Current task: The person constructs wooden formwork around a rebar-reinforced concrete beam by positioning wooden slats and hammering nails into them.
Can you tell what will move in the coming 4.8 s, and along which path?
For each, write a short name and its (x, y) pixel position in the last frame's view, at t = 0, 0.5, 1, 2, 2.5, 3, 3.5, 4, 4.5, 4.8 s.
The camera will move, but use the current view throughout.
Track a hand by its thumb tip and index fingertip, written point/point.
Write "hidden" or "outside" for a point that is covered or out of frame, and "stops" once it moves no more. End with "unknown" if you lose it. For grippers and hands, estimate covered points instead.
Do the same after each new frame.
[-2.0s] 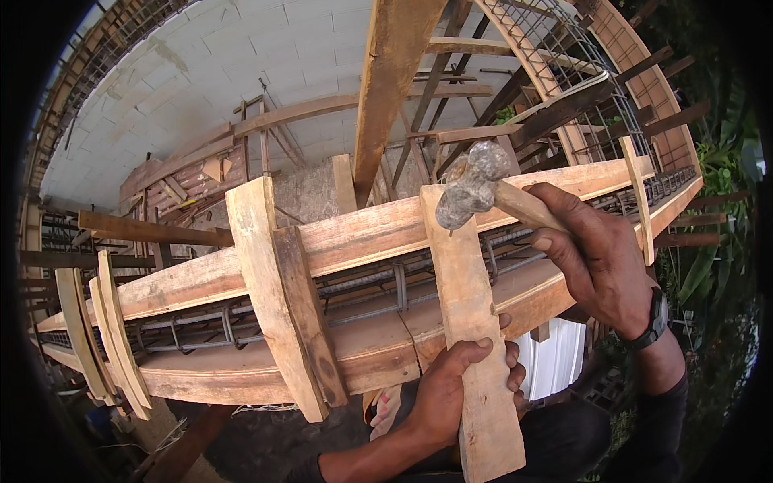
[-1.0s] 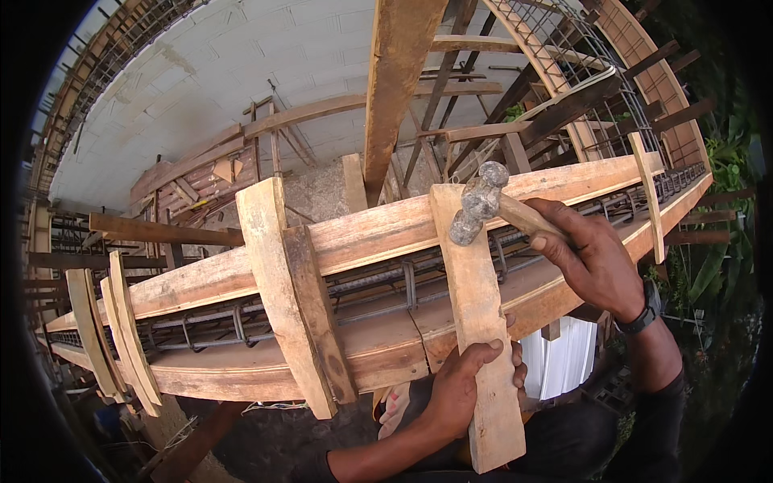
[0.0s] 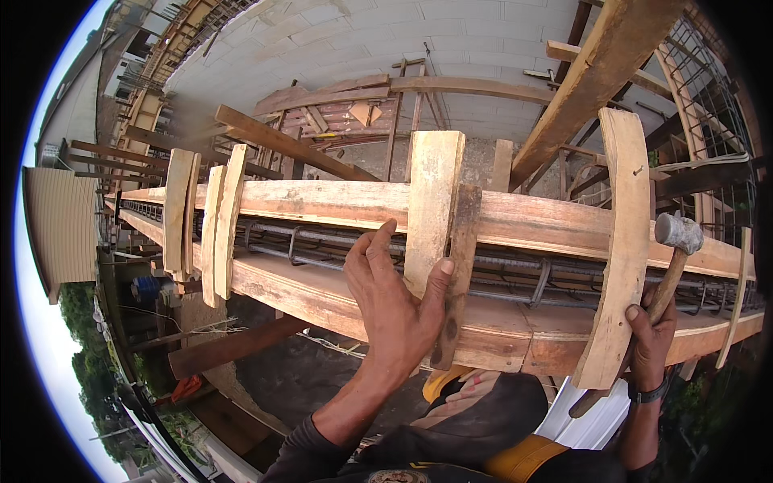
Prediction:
ball-peen hammer with wooden handle: (667, 287) (652, 287) (694, 300) (702, 302) (697, 299) (694, 298) (692, 300) (662, 303) (626, 294) (624, 297)
wide pale wooden slat with nail holes: (626, 248) (618, 258) (672, 268) (682, 277) (676, 276) (674, 278) (668, 288) (629, 278) (590, 270) (592, 276)
pale wooden slat: (430, 217) (301, 244) (307, 239) stops
dark weathered wooden slat: (460, 275) (460, 275) (461, 268) (544, 280) (483, 277) (459, 274) (469, 275) stops
left hand: (454, 270)/(411, 229) (306, 255)/(291, 239) (477, 300)/(453, 266) (542, 321)/(514, 273) (478, 297)/(464, 270) (455, 294)/(442, 269) (466, 292)/(447, 266) (471, 267)/(447, 221) (425, 190)/(406, 172) (422, 186)/(405, 174)
right hand: (633, 308)/(647, 296) (625, 304)/(635, 290) (675, 303)/(677, 297) (685, 304)/(682, 301) (681, 302)/(679, 297) (678, 300)/(678, 294) (676, 300)/(676, 294) (630, 325)/(642, 307) (599, 322)/(612, 292) (596, 323)/(609, 292)

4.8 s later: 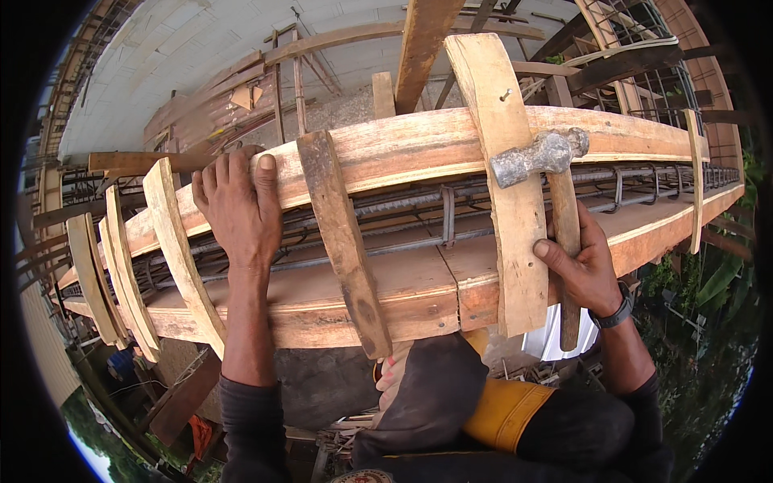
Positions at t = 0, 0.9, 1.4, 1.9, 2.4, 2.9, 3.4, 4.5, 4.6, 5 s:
ball-peen hammer with wooden handle: (563, 205) (557, 211) (520, 241) (525, 230) (549, 226) (523, 227) (525, 228) (521, 219) (526, 221) (533, 222)
wide pale wooden slat with nail holes: (513, 191) (506, 192) (462, 219) (462, 218) (482, 211) (458, 222) (457, 223) (455, 225) (456, 223) (462, 224)
left hand: (266, 158)/(252, 152) (264, 157)/(255, 148) (265, 155)/(258, 145) (269, 154)/(257, 144) (334, 98)/(309, 87) (412, 112)/(375, 83) (407, 102)/(390, 96) (439, 113)/(409, 76) (441, 117)/(409, 80) (428, 106)/(400, 82)
right hand: (535, 247)/(541, 204) (532, 249)/(537, 202) (491, 284)/(498, 238) (492, 280)/(503, 227) (512, 269)/(526, 240) (486, 278)/(499, 232) (490, 276)/(501, 228) (485, 268)/(497, 226) (493, 264)/(503, 230) (492, 268)/(509, 239)

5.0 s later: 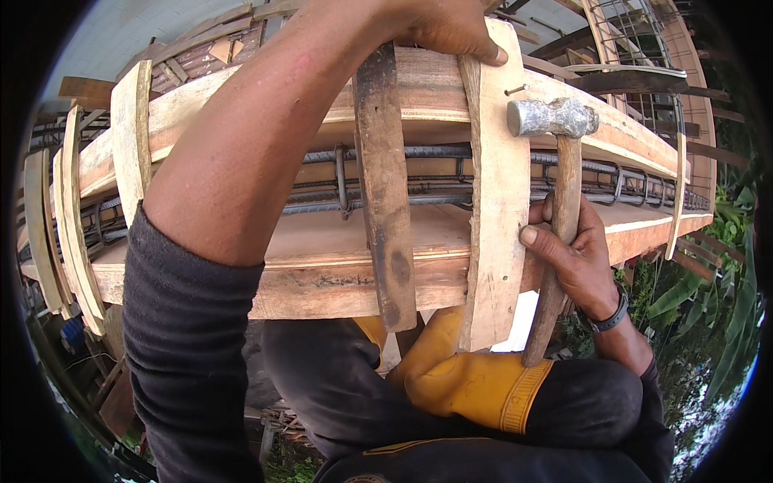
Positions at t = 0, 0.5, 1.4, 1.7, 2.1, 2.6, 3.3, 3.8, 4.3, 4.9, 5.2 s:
ball-peen hammer with wooden handle: (568, 191) (554, 191) (550, 191) (547, 191) (548, 189) (628, 165) (735, 198) (590, 136) (692, 177) (625, 166) (625, 187)
left hand: (494, 53)/(451, 29) (494, 84)/(465, 29) (497, 53)/(458, 23) (496, 52)/(457, 23) (490, 54)/(464, 30) (481, 61)/(458, 31) (477, 60)/(453, 30) (491, 64)/(465, 25) (486, 65)/(465, 30) (470, 37)/outside (376, 85)/(350, 41)
right hand: (524, 233)/(538, 206) (515, 234)/(524, 197) (514, 237)/(524, 197) (515, 235)/(521, 195) (522, 229)/(525, 192) (618, 202)/(614, 172) (687, 214)/(689, 168) (603, 185)/(616, 162) (631, 176)/(641, 151) (619, 180)/(603, 178) (617, 198)/(601, 189)

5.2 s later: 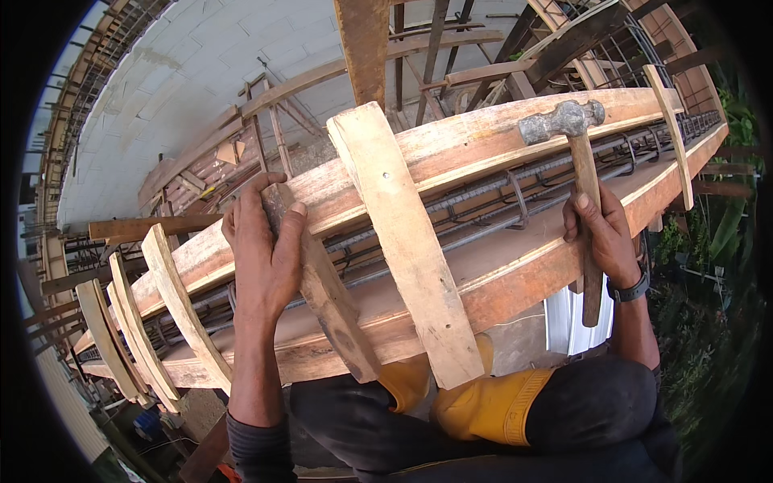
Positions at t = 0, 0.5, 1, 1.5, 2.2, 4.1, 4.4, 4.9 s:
ball-peen hammer with wooden handle: (585, 175) (575, 172) (578, 173) (579, 173) (589, 171) (546, 190) stops
left hand: (294, 211)/(271, 178) (295, 196)/(288, 176) (248, 166)/(244, 180) (247, 178)/(235, 178) (249, 177)/(248, 185) (262, 168)/(258, 192) (256, 173)/(248, 197) (251, 182)/(240, 185)
right hand: (576, 195)/(563, 188) (569, 187)/(560, 185) (567, 186)/(559, 182) (567, 185)/(559, 187) (586, 191)/(569, 183) (472, 390)/(456, 348) (507, 420)/(483, 366) outside

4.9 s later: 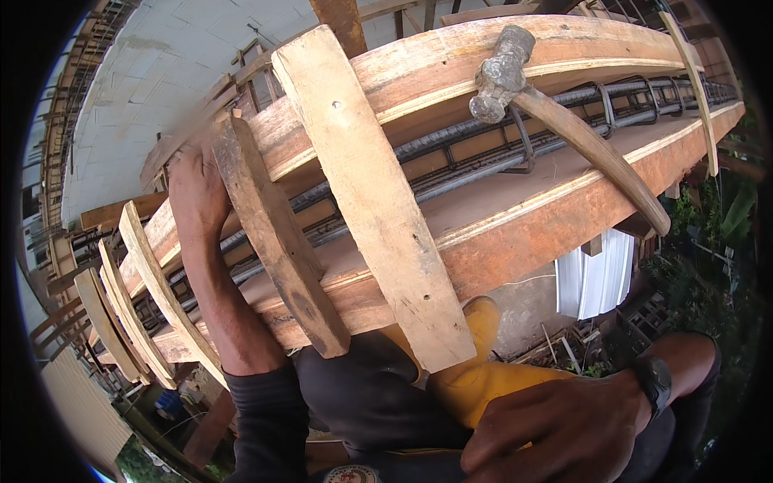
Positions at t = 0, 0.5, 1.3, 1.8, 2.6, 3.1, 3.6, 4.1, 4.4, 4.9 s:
ball-peen hammer with wooden handle: (562, 123) (562, 123) (562, 123) (562, 123) (562, 123) (562, 123) (562, 123) (573, 111) (626, 190) (624, 338)
small steel nail: hidden (453, 293) (416, 300) (434, 301) (427, 300) (416, 305) (404, 309) stops
left hand: (218, 137)/(212, 143) (228, 127)/(226, 137) (230, 117)/(226, 140) (221, 121)/(232, 161) (218, 120)/(234, 169) (217, 112)/(231, 150) (235, 113)/(231, 131) (229, 114)/(237, 143) (229, 123)/(236, 149) (226, 122)/(235, 148)
right hand: outside (468, 304)/(466, 266) (464, 308)/(449, 283) (460, 315)/(459, 295) (463, 313)/(454, 291) (440, 318)/(432, 297) (428, 316)/(429, 292) (592, 153)/(610, 121) (623, 244)/(610, 216) (587, 357)/(592, 318)

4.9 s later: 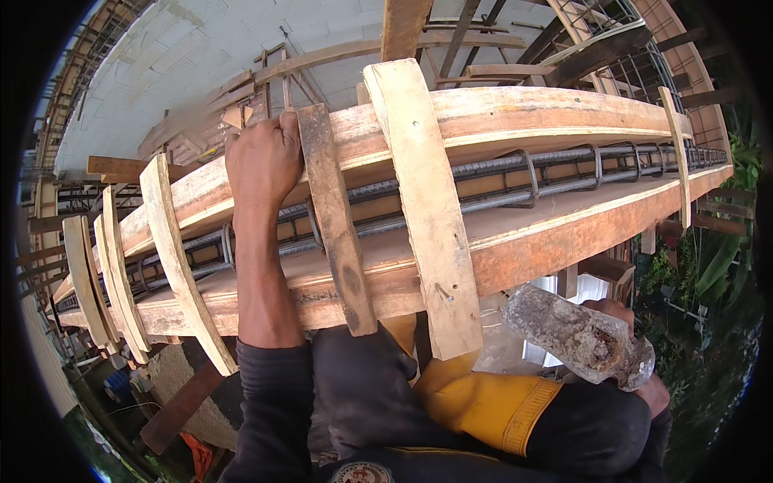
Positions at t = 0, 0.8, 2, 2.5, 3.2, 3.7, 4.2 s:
ball-peen hammer with wooden handle: (598, 338) (545, 221) (549, 177) (534, 164) (544, 223) (555, 240) (543, 303)
small steel nail: (443, 292) (443, 292) (473, 254) (459, 250) (411, 288) (409, 292) (429, 296)
left hand: (288, 113)/(282, 140) (292, 111)/(287, 138) (443, 260)/(459, 245) (463, 263)/(468, 252) (400, 292)/(417, 281) (404, 301)/(418, 283) (416, 301)/(427, 283)
right hand: (570, 349)/(571, 321) (532, 285)/(538, 265) (507, 264)/(516, 219) (480, 268)/(488, 221) (530, 304)/(532, 258) (546, 315)/(540, 260) (551, 351)/(557, 287)

